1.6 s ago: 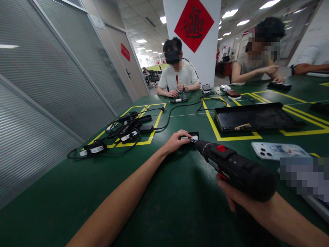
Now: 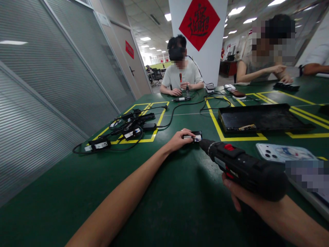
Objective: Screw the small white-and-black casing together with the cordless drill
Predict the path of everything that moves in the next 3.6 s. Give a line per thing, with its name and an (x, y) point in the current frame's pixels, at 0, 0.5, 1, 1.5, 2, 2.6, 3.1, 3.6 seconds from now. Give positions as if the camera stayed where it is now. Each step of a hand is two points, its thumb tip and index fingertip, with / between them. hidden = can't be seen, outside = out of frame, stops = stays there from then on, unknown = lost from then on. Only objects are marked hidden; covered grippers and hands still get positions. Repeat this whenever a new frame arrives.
black and red cordless drill: (242, 167) (243, 165) (243, 166) (243, 174) (242, 172) (241, 172) (240, 171) (238, 172)
right hand: (225, 180)/(223, 185) (227, 178)/(223, 180) (227, 180)/(222, 178) (223, 190)/(224, 186) (223, 186)/(223, 186) unknown

